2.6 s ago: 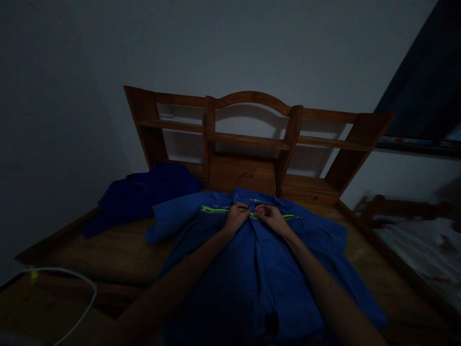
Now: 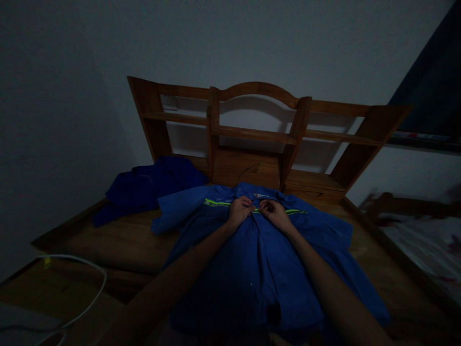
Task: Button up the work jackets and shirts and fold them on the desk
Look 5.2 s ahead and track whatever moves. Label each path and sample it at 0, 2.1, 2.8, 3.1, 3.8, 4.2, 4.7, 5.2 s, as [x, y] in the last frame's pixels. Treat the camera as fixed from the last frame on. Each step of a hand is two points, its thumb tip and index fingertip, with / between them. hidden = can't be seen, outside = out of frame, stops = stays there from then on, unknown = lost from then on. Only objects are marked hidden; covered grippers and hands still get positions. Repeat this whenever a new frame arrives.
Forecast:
blue short-sleeved work shirt with neon stripe: [261, 260] [258, 239] [254, 246] [252, 242] [253, 248] stops
left hand: [255, 208]/[252, 204] [203, 162]/[206, 157] [255, 209]/[253, 206] [252, 203]/[252, 204] [255, 200]/[252, 201] [250, 211]/[246, 212] [241, 215]/[244, 214] [246, 211]/[246, 206]

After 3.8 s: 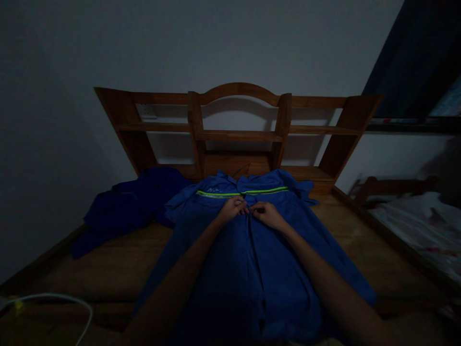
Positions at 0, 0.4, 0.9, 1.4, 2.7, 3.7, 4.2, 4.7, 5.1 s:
left hand: [249, 203]/[246, 204] [245, 215]/[241, 216] [236, 220]/[240, 218] [240, 215]/[240, 210] [246, 207]/[241, 208] [248, 213]/[241, 208] stops

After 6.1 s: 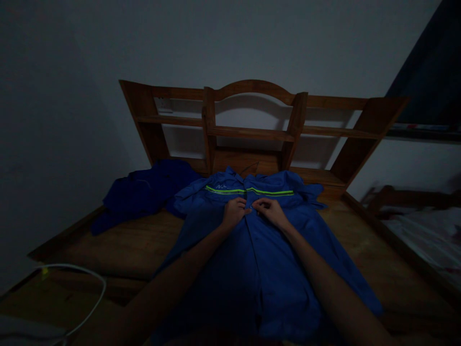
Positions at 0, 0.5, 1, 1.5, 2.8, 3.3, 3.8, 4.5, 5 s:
blue short-sleeved work shirt with neon stripe: [256, 250] [255, 249] [256, 250] [255, 250] [257, 231] [257, 237] stops
left hand: [252, 211]/[249, 204] [251, 209]/[248, 204] [251, 208]/[248, 205] [247, 204]/[246, 203] [205, 179]/[202, 179] [253, 207]/[249, 206] [257, 210]/[254, 208] [250, 212]/[254, 207] [249, 212]/[252, 206]

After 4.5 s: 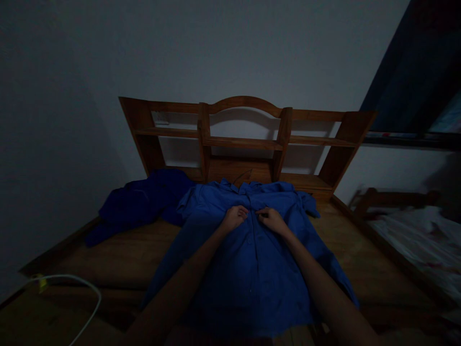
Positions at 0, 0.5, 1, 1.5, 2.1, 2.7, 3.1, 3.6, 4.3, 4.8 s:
left hand: [244, 217]/[249, 213] [244, 218]/[247, 211] [251, 209]/[252, 204] [251, 210]/[250, 207] [253, 208]/[249, 209] [250, 210]/[246, 209] [251, 210]/[245, 207] [250, 210]/[243, 210] stops

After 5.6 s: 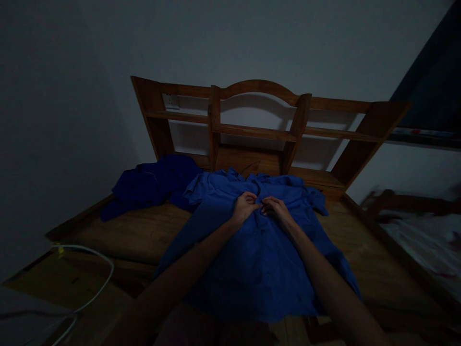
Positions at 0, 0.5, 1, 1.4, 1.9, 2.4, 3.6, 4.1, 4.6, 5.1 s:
left hand: [262, 206]/[256, 198] [259, 207]/[254, 198] [258, 205]/[252, 194] [259, 204]/[252, 193] [259, 202]/[251, 194] [259, 202]/[258, 198] [258, 200]/[257, 199] [257, 200]/[256, 200] [253, 190]/[252, 187] [257, 211]/[255, 212]
right hand: [264, 202]/[263, 202] [261, 202]/[261, 204] [263, 202]/[261, 204] [263, 200]/[262, 205] [263, 201]/[262, 204] [264, 204]/[262, 203] [262, 204]/[261, 204] [261, 204]/[262, 206] [262, 196]/[261, 191] [266, 217]/[260, 220]

